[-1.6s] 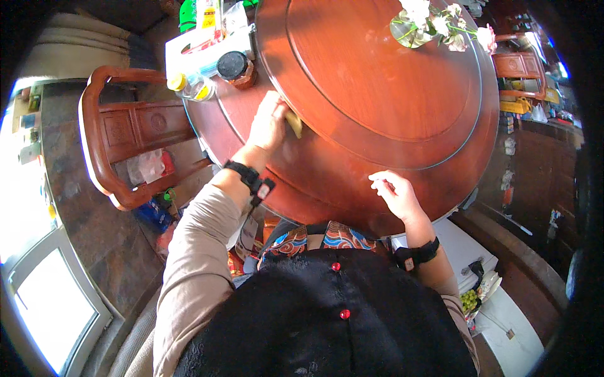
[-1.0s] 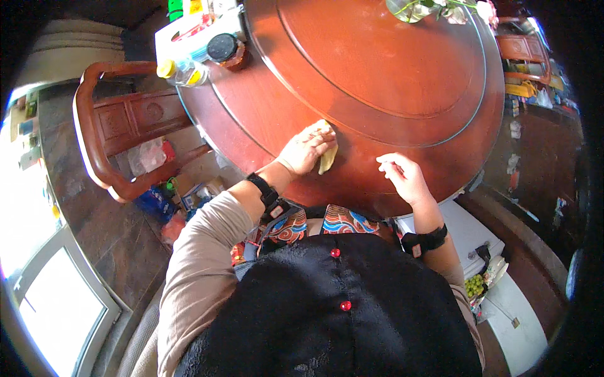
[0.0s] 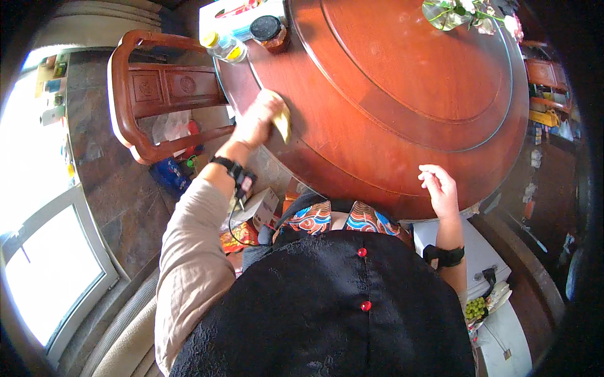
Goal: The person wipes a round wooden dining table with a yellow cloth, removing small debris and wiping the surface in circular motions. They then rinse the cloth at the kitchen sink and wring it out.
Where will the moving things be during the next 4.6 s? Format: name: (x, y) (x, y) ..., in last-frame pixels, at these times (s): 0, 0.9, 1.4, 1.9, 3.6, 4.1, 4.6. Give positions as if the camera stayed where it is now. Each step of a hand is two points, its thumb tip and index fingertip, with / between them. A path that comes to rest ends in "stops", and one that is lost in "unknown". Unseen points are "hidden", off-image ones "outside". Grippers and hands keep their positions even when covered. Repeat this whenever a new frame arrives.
yellow cloth: (280, 116) (302, 155) (312, 162) (334, 142) (405, 157) (344, 147) (309, 153)
left hand: (268, 104)/(273, 100) (293, 144)/(296, 139) (303, 149)/(314, 142) (325, 131)/(336, 131) (406, 155)/(415, 142) (345, 145)/(349, 140) (311, 154)/(312, 146)
right hand: (426, 176)/(422, 170) (424, 170)/(419, 164) (426, 172)/(422, 166) (433, 181)/(429, 174) (483, 207)/(480, 201) (484, 198)/(480, 192) (484, 186)/(480, 179)

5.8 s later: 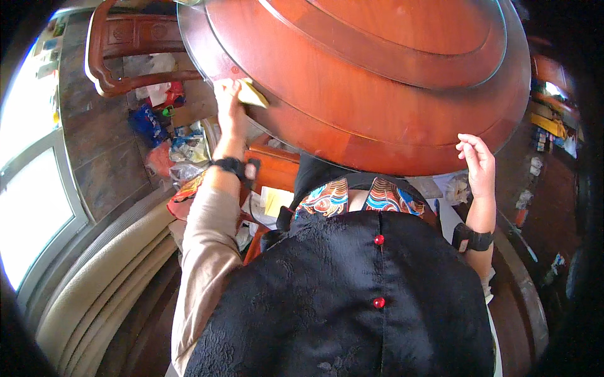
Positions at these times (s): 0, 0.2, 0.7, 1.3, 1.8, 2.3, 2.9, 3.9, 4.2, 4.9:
yellow cloth: (248, 93) (306, 153) (328, 143) (273, 93) (239, 62) (239, 73) (207, 24) (274, 4) (273, 20) (266, 39)
left hand: (236, 90)/(231, 86) (287, 125)/(287, 118) (313, 141)/(327, 133) (263, 90)/(264, 84) (226, 59)/(225, 53) (229, 69)/(233, 56) (200, 31)/(202, 18) (264, 3)/outside (265, 25)/(276, 10) (250, 44)/(262, 29)
right hand: (464, 144)/(459, 136) (467, 140)/(461, 132) (467, 150)/(462, 142) (466, 151)/(461, 145) (444, 119)/(438, 113) (417, 104)/(410, 98) (412, 104)/(405, 97) (415, 144)/(413, 135) (423, 158)/(420, 149) (423, 159)/(420, 151)

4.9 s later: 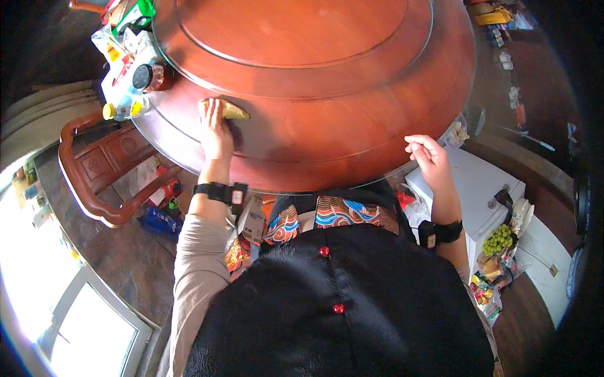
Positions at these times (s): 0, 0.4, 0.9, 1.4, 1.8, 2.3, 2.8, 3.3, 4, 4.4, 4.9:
yellow cloth: (226, 109) (329, 137) (361, 143) (313, 165) (391, 175) (343, 171) (375, 190) (351, 179) (309, 163) (312, 168) (320, 167)
left hand: (216, 122)/(217, 103) (307, 141)/(315, 130) (337, 142)/(338, 137) (281, 175)/(288, 157) (376, 164)/(378, 154) (317, 170)/(324, 158) (336, 158)/(345, 146) (339, 165)/(323, 145) (270, 156)/(270, 154) (288, 158)/(277, 152) (292, 146)/(283, 129)
right hand: (414, 147)/(408, 140) (440, 145)/(434, 139) (467, 158)/(462, 152) (471, 156)/(465, 149) (471, 145)/(465, 140) (466, 149)/(461, 143) (420, 152)/(407, 140) (356, 150)/(350, 147) (338, 150)/(337, 143) (338, 157)/(336, 149) (325, 153)/(317, 145)

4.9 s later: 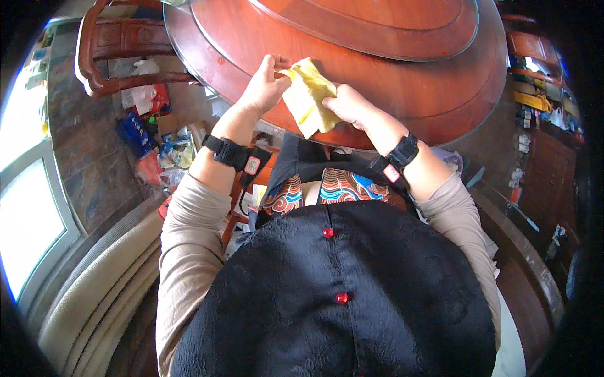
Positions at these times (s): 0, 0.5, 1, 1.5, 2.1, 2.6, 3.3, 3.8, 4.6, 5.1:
yellow cloth: (310, 98) (312, 97) (309, 97) (300, 95) (304, 100) (301, 96) (301, 96) (281, 90) (205, 63) (209, 79)
left hand: (291, 76)/(291, 59) (290, 78)/(290, 58) (289, 95)/(294, 88) (278, 91)/(292, 86) (259, 84)/(266, 78) (250, 83)/(256, 75) (234, 108)/(235, 101) (197, 124)/(199, 119) (186, 112)/(188, 106) (183, 124)/(186, 120)
right hand: (320, 102)/(315, 95) (321, 100)/(322, 90) (323, 95)/(323, 85) (306, 99)/(305, 95) (477, 175)/(475, 173) (506, 218)/(507, 221) (347, 117)/(337, 95) (282, 114)/(273, 89) (218, 80)/(200, 68) (217, 97)/(203, 88)

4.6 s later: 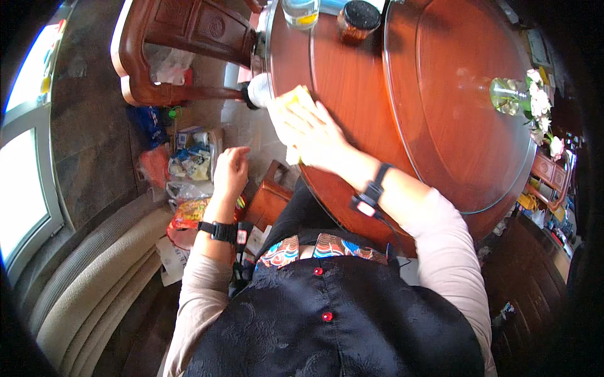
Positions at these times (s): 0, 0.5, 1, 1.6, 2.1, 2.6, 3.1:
yellow cloth: (293, 119) (289, 140) (306, 80) (365, 133) (426, 205) (450, 233) (453, 225)
left hand: (243, 157)/(246, 150) (232, 165)/(236, 160) (227, 166)/(230, 162) (235, 137)/(239, 132) (240, 105)/(246, 102) (257, 90)/(263, 87) (267, 85)/(272, 83)
right hand: (298, 145)/(283, 120) (290, 164)/(276, 144) (297, 112)/(304, 81) (342, 160)/(350, 134) (413, 207)/(420, 199) (433, 227)/(443, 220) (446, 226)/(446, 220)

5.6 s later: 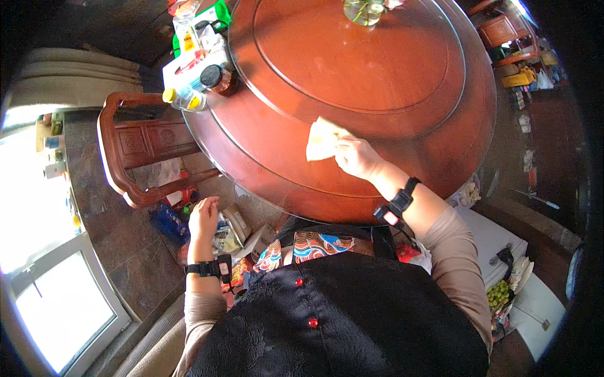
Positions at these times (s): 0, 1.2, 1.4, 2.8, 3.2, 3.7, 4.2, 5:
yellow cloth: (325, 139) (351, 70) (302, 151) (274, 225) (221, 142) (224, 147) (311, 223) (396, 202)
left hand: (214, 203)/(216, 199) (209, 199)/(211, 195) (208, 199)/(210, 195) (207, 234)/(207, 230) (212, 237)/(214, 234) (216, 240)/(217, 237) (227, 241)/(227, 236) (262, 263)/(262, 258)
right hand: (333, 142)/(321, 141) (346, 84)/(337, 76) (317, 144)/(311, 141) (271, 218)/(258, 221) (231, 159)/(216, 155) (233, 159)/(219, 161) (326, 229)/(323, 235) (402, 211)/(393, 210)

